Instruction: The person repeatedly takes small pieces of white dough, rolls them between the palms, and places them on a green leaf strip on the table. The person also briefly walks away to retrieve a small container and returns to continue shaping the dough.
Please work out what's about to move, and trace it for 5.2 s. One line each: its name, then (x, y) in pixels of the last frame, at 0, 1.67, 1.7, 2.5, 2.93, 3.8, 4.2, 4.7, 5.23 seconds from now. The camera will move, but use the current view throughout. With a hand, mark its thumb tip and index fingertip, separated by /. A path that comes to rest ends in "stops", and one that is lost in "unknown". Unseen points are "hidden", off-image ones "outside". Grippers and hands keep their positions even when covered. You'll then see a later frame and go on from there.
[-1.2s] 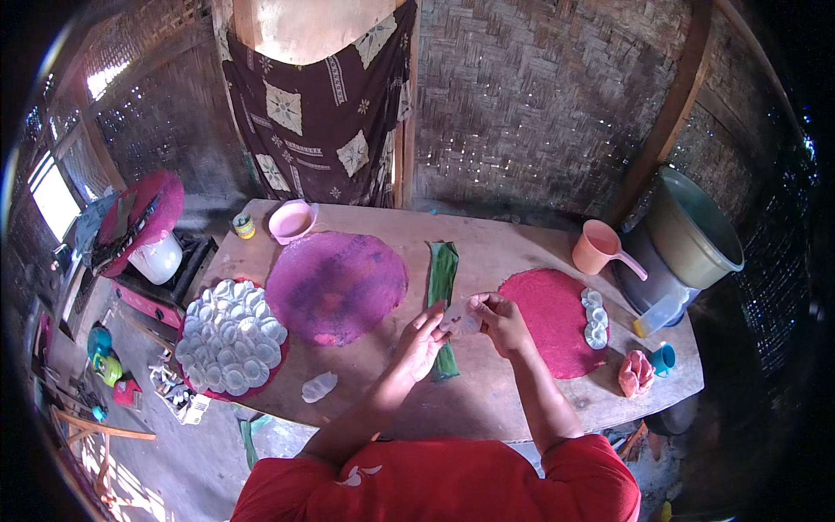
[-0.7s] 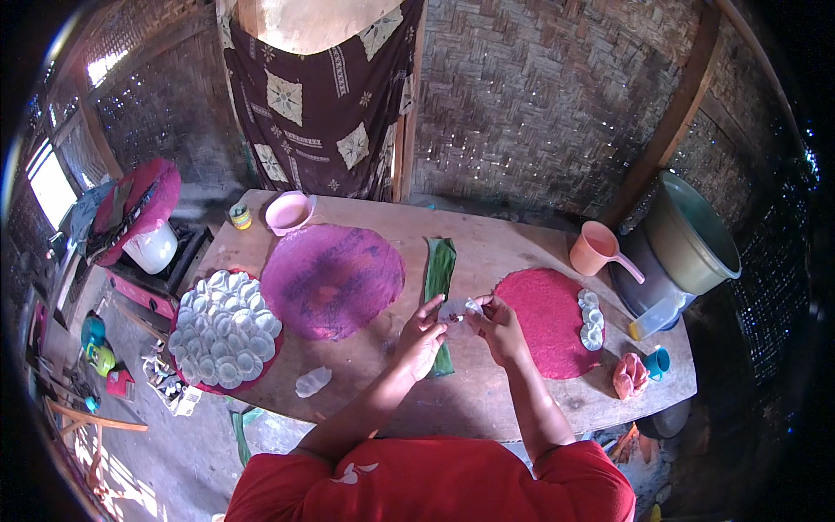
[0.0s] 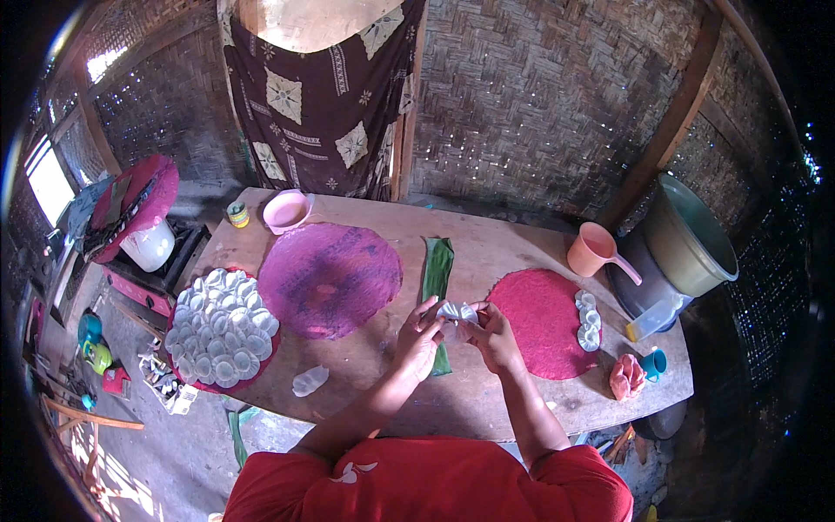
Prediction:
white dough lump: (458, 313) (456, 321) (456, 321) (456, 321) (456, 321) (452, 322) (424, 348) (413, 343) (409, 341)
left hand: (439, 316)/(432, 297) (418, 314)/(431, 304) (415, 316)/(429, 304) (383, 325)/(394, 319) (375, 330)/(381, 323) (411, 331)/(412, 320) (405, 337)/(414, 340) (402, 337)/(402, 335) (397, 336)/(398, 331)
right hand: (464, 324)/(467, 310) (495, 318)/(492, 310) (501, 317)/(497, 309) (522, 318)/(522, 307) (529, 313)/(529, 297) (449, 323)/(449, 313) (513, 323)/(514, 315) (506, 327)/(505, 325) (509, 325)/(508, 321)

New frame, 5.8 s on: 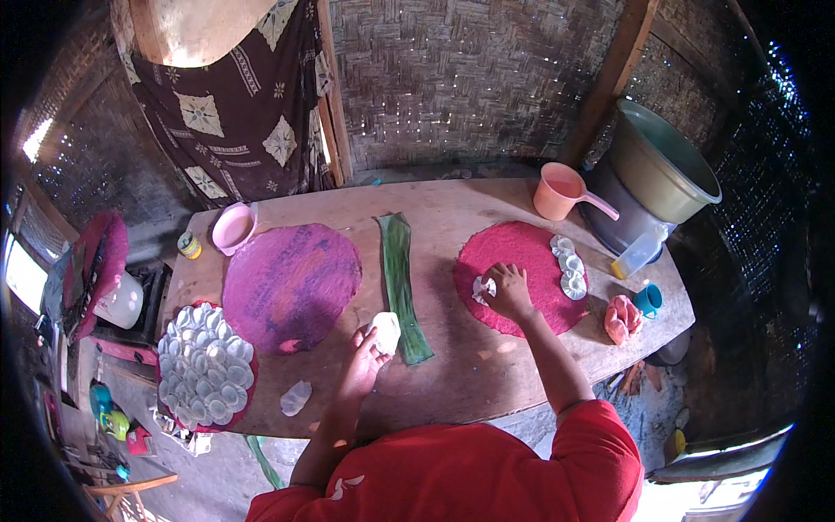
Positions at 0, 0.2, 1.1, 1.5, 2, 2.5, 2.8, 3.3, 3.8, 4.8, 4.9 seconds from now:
white dough lump: (385, 333) (375, 332) (389, 345) (380, 354) (321, 296) (335, 294) (342, 292) (337, 275) (420, 298) (298, 313) (379, 345)
left hand: (371, 331)/(373, 324) (361, 331)/(363, 323) (356, 316)/(390, 310) (353, 319)/(375, 285) (294, 289)/(313, 267) (337, 275)/(341, 272) (324, 281)/(341, 274) (302, 285)/(318, 262) (349, 262)/(389, 241) (266, 267)/(262, 212) (371, 320)/(345, 240)
right hand: (489, 290)/(487, 283) (497, 274)/(496, 266) (403, 337)/(397, 329) (367, 330)/(362, 280) (288, 278)/(282, 250) (268, 234)/(259, 227) (267, 235)/(259, 227) (373, 342)/(351, 327) (332, 372)/(311, 277) (417, 378)/(396, 300) (429, 395)/(417, 274)

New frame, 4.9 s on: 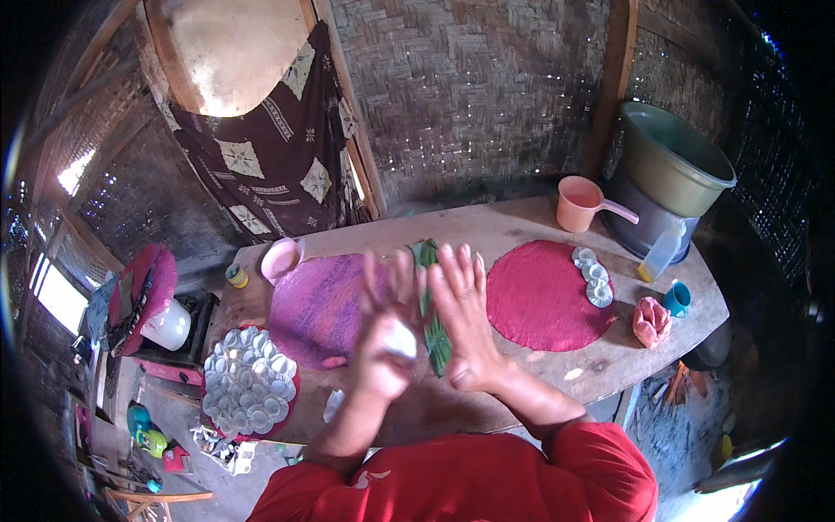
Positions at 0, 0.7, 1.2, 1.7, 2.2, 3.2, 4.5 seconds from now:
white dough lump: (398, 341) (418, 362) (424, 364) (408, 373) (401, 377) (413, 345) (439, 274)
clear plastic sheet: hidden hidden hidden hidden hidden (401, 345) (421, 270)
left hand: (388, 316)/(369, 256) (393, 337)/(397, 267) (394, 355)/(393, 269) (405, 332)/(437, 298) (398, 337)/(432, 323) (400, 322)/(418, 305) (467, 378)/(454, 361)
right hand: (438, 379)/(426, 278) (418, 388)/(405, 281) (432, 393)/(425, 277) (408, 440)/(372, 356) (381, 323)/(400, 320) (410, 347)/(415, 325) (428, 282)/(439, 248)

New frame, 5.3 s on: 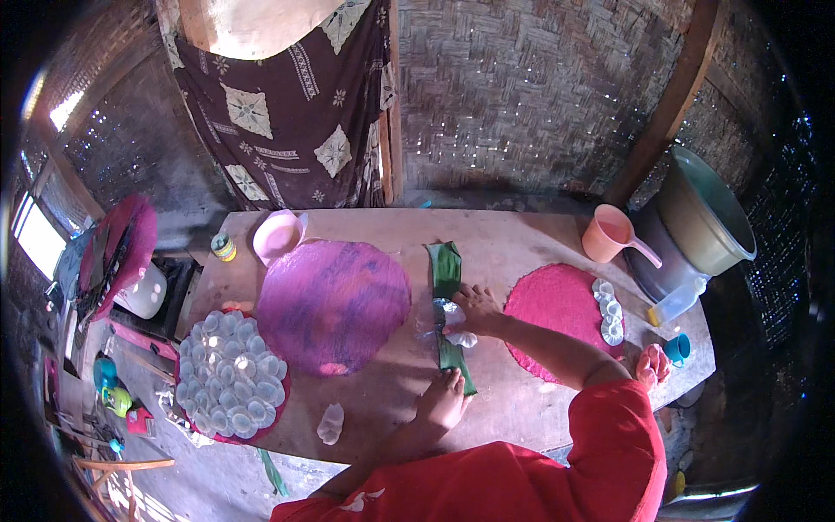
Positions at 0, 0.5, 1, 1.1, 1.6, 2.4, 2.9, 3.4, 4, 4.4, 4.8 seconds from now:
white dough lump: (457, 325) (456, 265) (472, 323) (496, 315) (430, 346) (458, 424) (462, 444) (412, 417) (386, 400) (379, 367) (426, 379)
clear plastic sheet: (441, 322) (464, 279) (450, 350) (449, 358) (435, 447) (435, 447) (435, 447) (435, 447) (435, 447) (447, 371) (414, 375)
left hand: (469, 397)/(457, 377) (468, 397)/(458, 379) (423, 337)/(424, 337) (429, 355)/(424, 351) (410, 309)/(442, 309) (421, 376)/(465, 323) unknown
right hand: (447, 333)/(453, 299) (441, 267)/(453, 242) (472, 300)/(472, 304) (509, 287)/(497, 301) (441, 398)/(445, 347) (470, 455)/(461, 315) (427, 483)/(433, 361) (423, 503)/(390, 428) (416, 356)/(417, 337) (449, 358)/(444, 343) (424, 372)/(429, 362)

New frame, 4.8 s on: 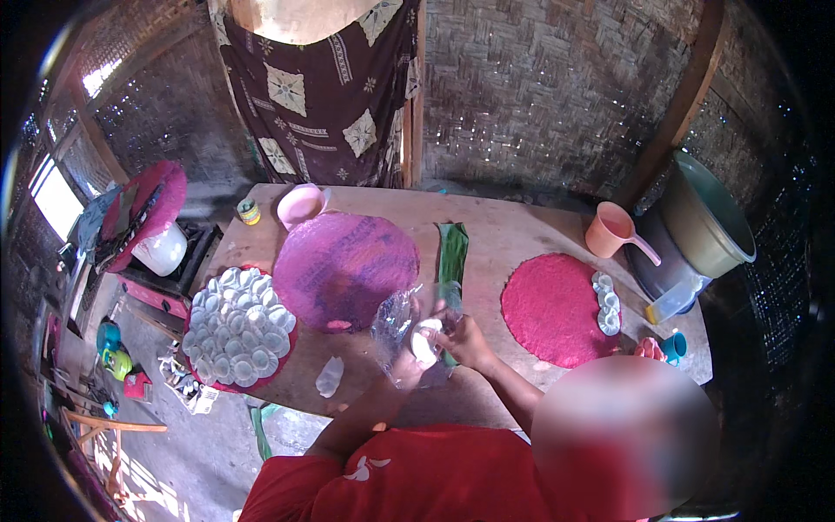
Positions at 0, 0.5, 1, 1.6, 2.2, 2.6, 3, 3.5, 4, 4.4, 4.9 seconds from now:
white dough lump: (425, 341) (456, 304) (456, 317) (460, 255) (457, 317) (461, 265) (457, 245) (515, 278) (458, 311) (440, 311) (446, 305)
clear plastic sheet: (415, 329) (439, 299) (439, 315) (446, 249) (447, 310) (457, 268) (464, 269) (454, 375) stops
left hand: (416, 318)/(432, 304) (469, 372)/(464, 350) (472, 379)/(462, 359) (470, 376)/(461, 358) (469, 380)/(460, 363) (466, 381)/(459, 365) (457, 327)/(453, 309) (447, 294)/(438, 280) (457, 312)/(460, 305) (445, 312)/(445, 301) (395, 290)/(428, 293)
right hand: (425, 333)/(430, 326) (453, 299)/(455, 290) (451, 332)/(461, 292) (446, 260)/(460, 234) (445, 320)/(451, 292) (447, 268)/(455, 249) (444, 245)/(452, 227) (504, 275)/(505, 269) (484, 292)/(477, 290) (478, 299)/(482, 288) (476, 297)/(467, 294)

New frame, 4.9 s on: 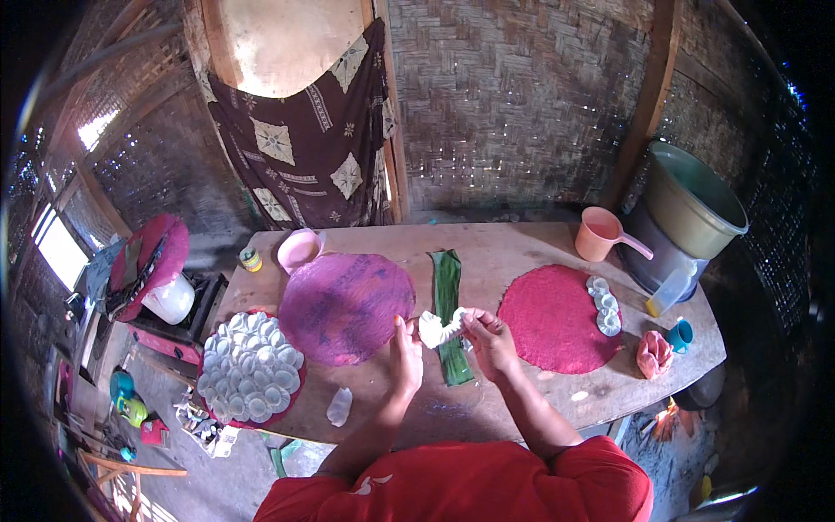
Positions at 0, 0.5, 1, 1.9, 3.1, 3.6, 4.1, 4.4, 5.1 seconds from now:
white dough lump: (442, 329) (454, 349) (470, 334) (473, 336) (456, 337) (454, 309) (447, 263) (452, 330) (457, 310)
clear plastic sheet: (454, 397) (454, 397) (454, 397) (454, 397) (441, 346) (435, 309) (438, 267) (436, 338) (422, 418)
left hand: (391, 319)/(424, 319) (424, 321)/(448, 332) (409, 327)/(429, 327) (430, 360)/(422, 353) (473, 399)/(463, 377) (473, 402)/(465, 385) (468, 386)/(460, 373) (409, 314)/(407, 311) (453, 324)/(453, 318)
right hand: (468, 317)/(459, 315) (461, 330)/(459, 320) (501, 314)/(501, 310) (483, 333)/(493, 322) (448, 350)/(456, 324) (445, 316)/(456, 290) (433, 263)/(451, 245) (448, 313)/(443, 308) (466, 309)/(468, 310)

